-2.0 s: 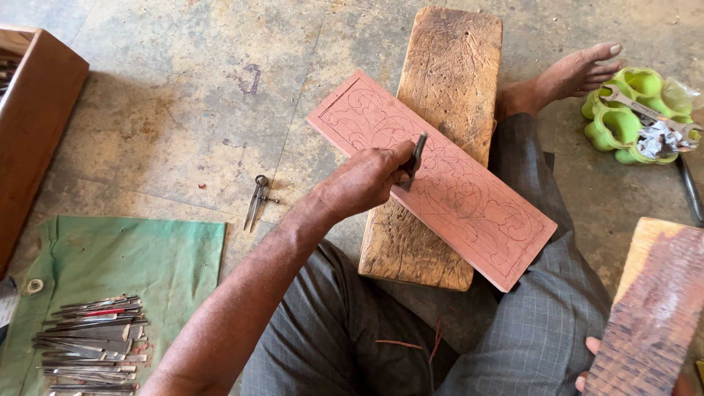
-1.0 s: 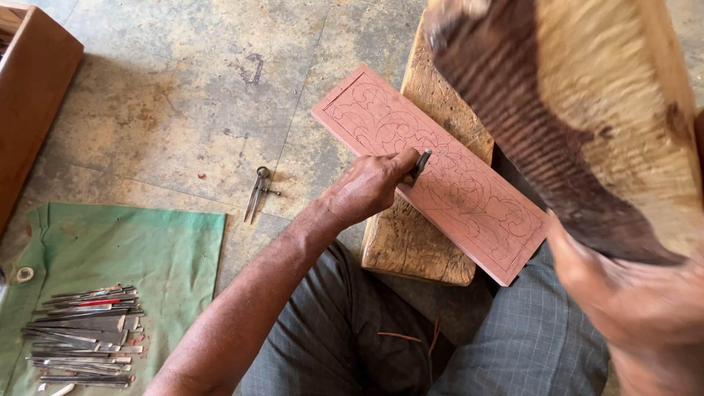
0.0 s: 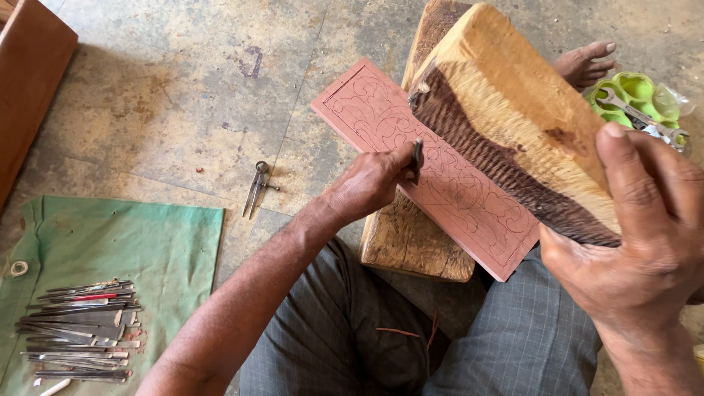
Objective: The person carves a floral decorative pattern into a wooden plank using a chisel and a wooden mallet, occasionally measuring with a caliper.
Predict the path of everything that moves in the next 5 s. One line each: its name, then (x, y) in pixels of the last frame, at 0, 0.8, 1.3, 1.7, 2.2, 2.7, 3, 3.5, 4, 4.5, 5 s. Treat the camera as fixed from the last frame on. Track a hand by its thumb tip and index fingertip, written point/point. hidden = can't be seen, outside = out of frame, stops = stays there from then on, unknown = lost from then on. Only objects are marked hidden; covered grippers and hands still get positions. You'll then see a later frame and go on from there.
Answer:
metal chisel: (417, 161) (423, 171) (424, 168) (426, 175) (428, 177) (429, 172) (430, 175) (435, 178) (438, 181) (441, 186) (444, 189)
two-tone wooden mallet: (517, 132) (499, 116) (504, 151) (573, 117) (499, 152) (548, 133) (595, 106) (513, 155) (583, 121) (509, 164) (581, 145)
left hand: (402, 168)/(409, 165) (396, 177)/(410, 170) (400, 172)/(416, 171) (402, 180)/(417, 174) (408, 177)/(421, 178) (406, 183)/(418, 176) (406, 183)/(421, 178) (410, 186)/(428, 177) (414, 188)/(428, 180) (409, 188)/(445, 169) (418, 197)/(436, 185)
right hand: (538, 197)/(612, 138) (517, 198)/(563, 149) (543, 209)/(587, 159) (547, 203)/(647, 154) (544, 204)/(578, 153) (574, 201)/(669, 137) (577, 223)/(625, 179) (558, 203)/(589, 159) (574, 224)/(646, 174) (562, 214)/(580, 168) (596, 222)/(673, 159)

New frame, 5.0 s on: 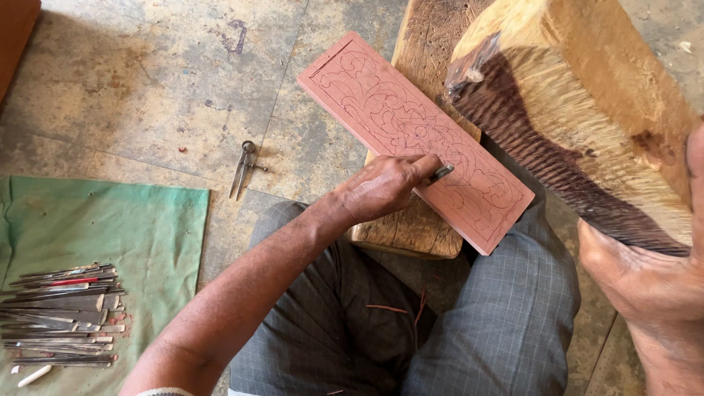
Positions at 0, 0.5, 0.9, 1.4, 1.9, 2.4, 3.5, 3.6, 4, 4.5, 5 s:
metal chisel: (437, 175) (430, 179) (442, 172) (441, 176) (448, 179) (448, 180) (452, 171) (427, 132) (426, 134) (424, 134) (423, 142)
two-tone wooden mallet: (583, 132) (502, 163) (567, 146) (598, 140) (521, 168) (609, 136) (586, 170) (598, 172) (597, 179) (587, 176) (607, 113)
left hand: (410, 182)/(429, 171) (406, 174)/(441, 168) (416, 181)/(430, 174) (416, 180)/(430, 174) (416, 184)/(445, 175) (424, 188)/(436, 178) (427, 192)/(443, 178) (427, 154)/(439, 148) (411, 148)/(413, 146) (404, 146)/(408, 146) (402, 153)/(409, 146)
right hand: (592, 210)/(679, 148) (550, 202)/(572, 163) (590, 212)/(678, 176) (590, 229)/(679, 194) (564, 222)/(594, 175) (605, 235)/(669, 189) (557, 241)/(617, 198) (558, 242)/(614, 204) (564, 245)/(598, 222) (564, 236)/(578, 231) (553, 190)/(582, 178)

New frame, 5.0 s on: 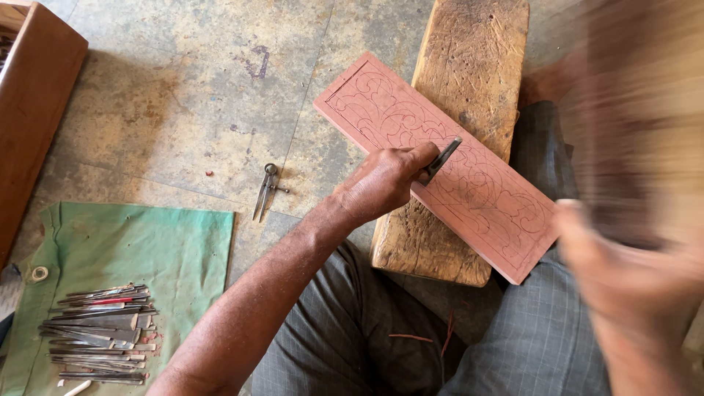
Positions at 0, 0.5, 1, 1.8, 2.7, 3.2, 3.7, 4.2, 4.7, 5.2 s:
metal chisel: (440, 161) (438, 162) (440, 176) (449, 176) (460, 185) (462, 180) (469, 194) (469, 189) (460, 198) (417, 210)
two-tone wooden mallet: (644, 126) (545, 152) (505, 150) (523, 134) (537, 160) (621, 160) (543, 173) (612, 163) (660, 236) (664, 324)
left hand: (418, 173)/(426, 165) (423, 170)/(425, 168) (415, 181)/(429, 171) (424, 184)/(439, 174) (421, 187)/(446, 183) (446, 187)/(449, 187) (439, 201)/(463, 187) (442, 198)/(456, 187) (433, 198)/(456, 192) (429, 229)/(437, 221)
right hand: (584, 211)/(618, 198) (567, 214)/(631, 157) (550, 205)/(615, 155) (566, 214)/(617, 178) (591, 223)/(618, 177) (622, 255)/(672, 215) (593, 237)/(633, 178) (594, 252)/(680, 204) (598, 308)/(676, 258) (585, 320)/(642, 279)

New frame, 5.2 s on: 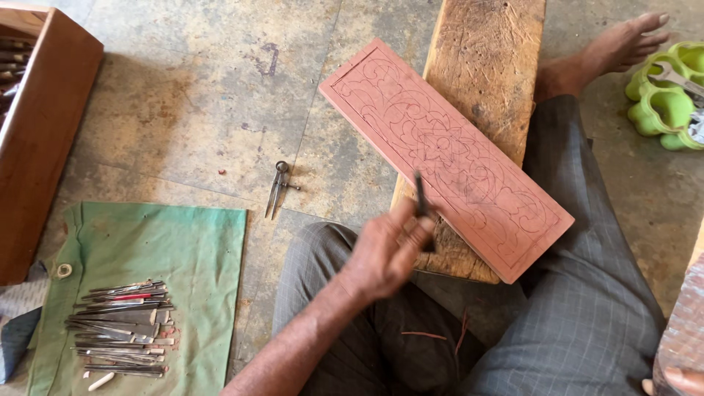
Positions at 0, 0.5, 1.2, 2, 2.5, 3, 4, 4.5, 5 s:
metal chisel: (424, 209) (330, 76) (349, 103) (429, 156) (433, 167) (431, 176) (437, 183) (440, 188) (447, 186)
two-tone wooden mallet: (684, 330) (679, 282) (679, 285) (668, 293) (652, 267) (481, 149) (505, 162) (600, 132) (538, 162)
left hand: (434, 228)/(444, 220) (328, 74)/(335, 69) (368, 123)/(366, 103) (422, 169)/(425, 165) (410, 169)/(424, 168) (405, 168)/(437, 170) (407, 182)/(433, 177) (411, 191)/(430, 184) (423, 187)/(438, 187)
right hand: (599, 324)/(660, 282) (608, 330)/(659, 297) (602, 320)/(638, 296) (588, 293)/(609, 276) (596, 298)/(612, 288) (540, 196)/(558, 144) (553, 217)/(574, 162) (564, 247)/(597, 197) (577, 225)/(626, 172)

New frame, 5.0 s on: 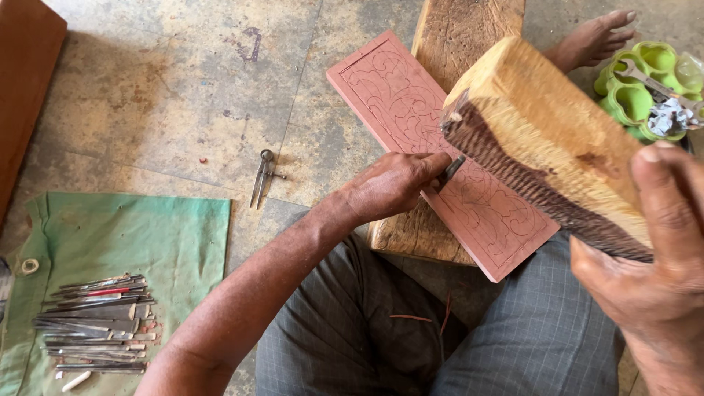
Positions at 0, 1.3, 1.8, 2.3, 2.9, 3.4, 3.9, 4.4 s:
metal chisel: (448, 174) (437, 198) (461, 192) (463, 194) (466, 196) (451, 205) (472, 202) (465, 208)
two-tone wooden mallet: (550, 148) (516, 180) (611, 150) (570, 188) (600, 182) (529, 188) (574, 206) (671, 283)
left hand: (422, 175)/(439, 174) (418, 193)/(439, 190) (431, 199)/(451, 191) (430, 194)/(464, 179) (436, 199)/(456, 194) (425, 207)/(462, 199) (433, 205)/(474, 182) (462, 229)/(463, 204)
right hand: (582, 211)/(647, 159) (597, 227)/(629, 195) (612, 249)/(684, 204) (610, 249)/(663, 195) (630, 256)/outside (594, 240)/(619, 198) (628, 268)/(677, 221) (635, 364)/(655, 333)

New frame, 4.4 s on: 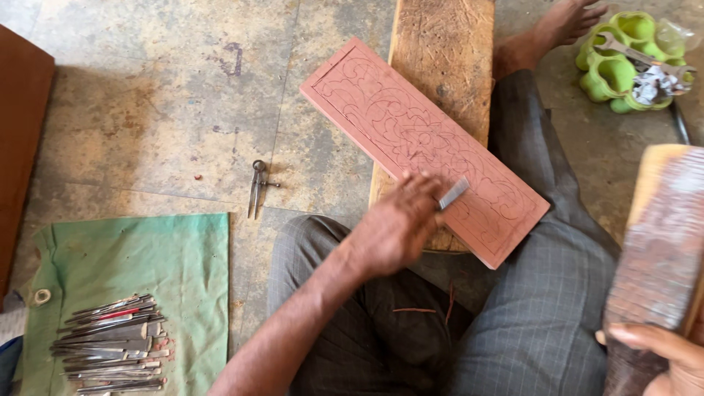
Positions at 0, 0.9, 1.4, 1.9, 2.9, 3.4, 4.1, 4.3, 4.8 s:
metal chisel: (445, 199) (429, 215) (431, 257) (434, 173) (303, 148) (347, 114) (335, 87) (316, 77) (431, 154)
two-tone wooden mallet: (660, 253) (645, 289) (643, 273) (652, 263) (652, 258) (653, 260) (650, 254) (648, 253) (643, 249)
pink plank with floral pattern: (425, 153) (425, 153) (425, 153) (425, 153) (425, 153) (423, 138) (427, 131) stops
left hand: (444, 220)/(444, 195) (421, 232)/(415, 216) (425, 275)/(405, 268) (430, 192)/(435, 161) (329, 164)/(307, 165) (379, 130)/(370, 134) (359, 106)/(336, 104) (321, 102)/(332, 104) (432, 169)/(436, 158)
right hand: (633, 337)/(650, 304) (617, 328)/(622, 298) (611, 331)/(616, 308) (611, 321)/(617, 305) (621, 325)/(619, 317) (620, 332)/(633, 298) (620, 328)/(646, 274) (610, 323)/(638, 272) (607, 322)/(630, 268)

